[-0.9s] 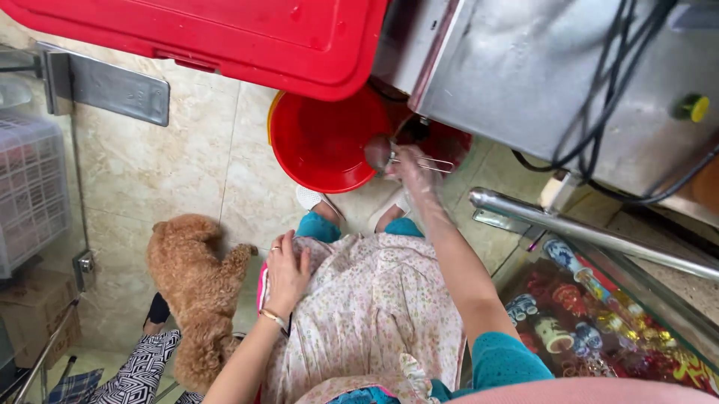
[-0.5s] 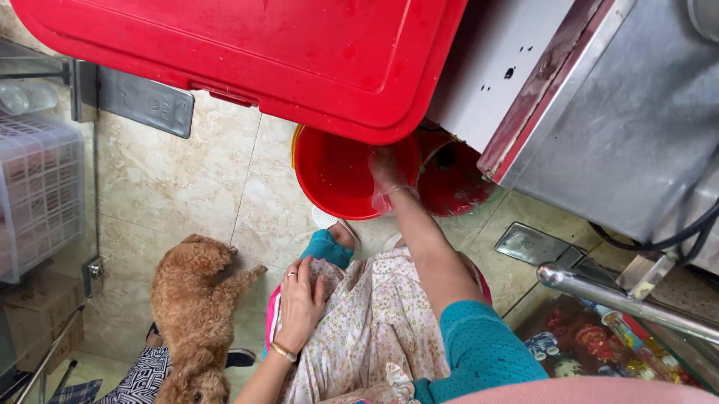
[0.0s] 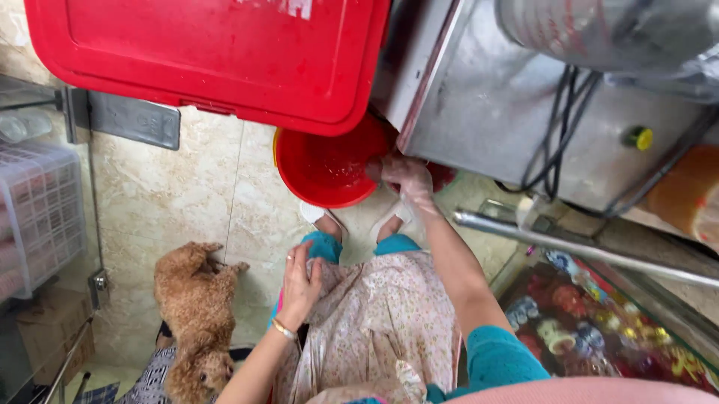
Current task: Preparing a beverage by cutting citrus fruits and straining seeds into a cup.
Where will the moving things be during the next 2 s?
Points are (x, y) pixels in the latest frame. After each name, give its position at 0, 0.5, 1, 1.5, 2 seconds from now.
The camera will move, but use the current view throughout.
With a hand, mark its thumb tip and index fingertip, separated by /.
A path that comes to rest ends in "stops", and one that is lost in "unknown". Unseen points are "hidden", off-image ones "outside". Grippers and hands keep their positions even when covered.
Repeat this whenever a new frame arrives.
small metal strainer: (374, 169) (394, 175) (414, 171) stops
left hand: (316, 259)/(309, 240) (340, 272)/(335, 251) (394, 293)/(394, 269) (529, 389)/(563, 394) (467, 284)/(477, 277)
right hand: (391, 170)/(387, 162) (396, 164)/(394, 162) (520, 239)/(534, 222) (526, 262)/(527, 258) (475, 310)/(466, 283)

